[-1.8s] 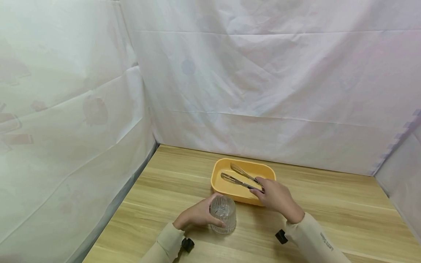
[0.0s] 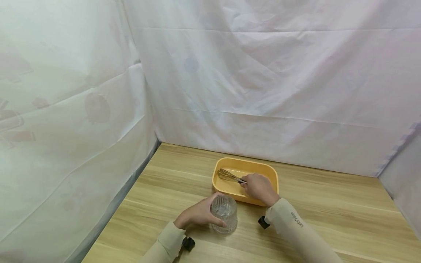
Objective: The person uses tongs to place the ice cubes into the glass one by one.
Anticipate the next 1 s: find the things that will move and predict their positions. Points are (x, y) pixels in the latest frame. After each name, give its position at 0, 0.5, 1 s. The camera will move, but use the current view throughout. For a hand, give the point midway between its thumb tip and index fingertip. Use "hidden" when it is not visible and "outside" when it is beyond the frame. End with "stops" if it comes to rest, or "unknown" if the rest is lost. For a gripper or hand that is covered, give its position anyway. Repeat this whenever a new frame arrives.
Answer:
metal tongs: (238, 180) (243, 177) (253, 179)
clear ice cube: (221, 174) (225, 170) (233, 168)
right hand: (244, 188) (246, 186) (256, 188)

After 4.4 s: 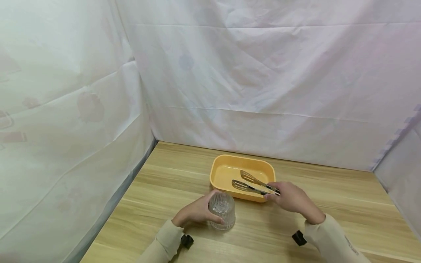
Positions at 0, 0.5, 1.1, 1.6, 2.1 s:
metal tongs: (262, 188) (254, 188) (240, 181) (244, 179) (263, 175)
right hand: (265, 194) (259, 193) (244, 186) (249, 185) (269, 180)

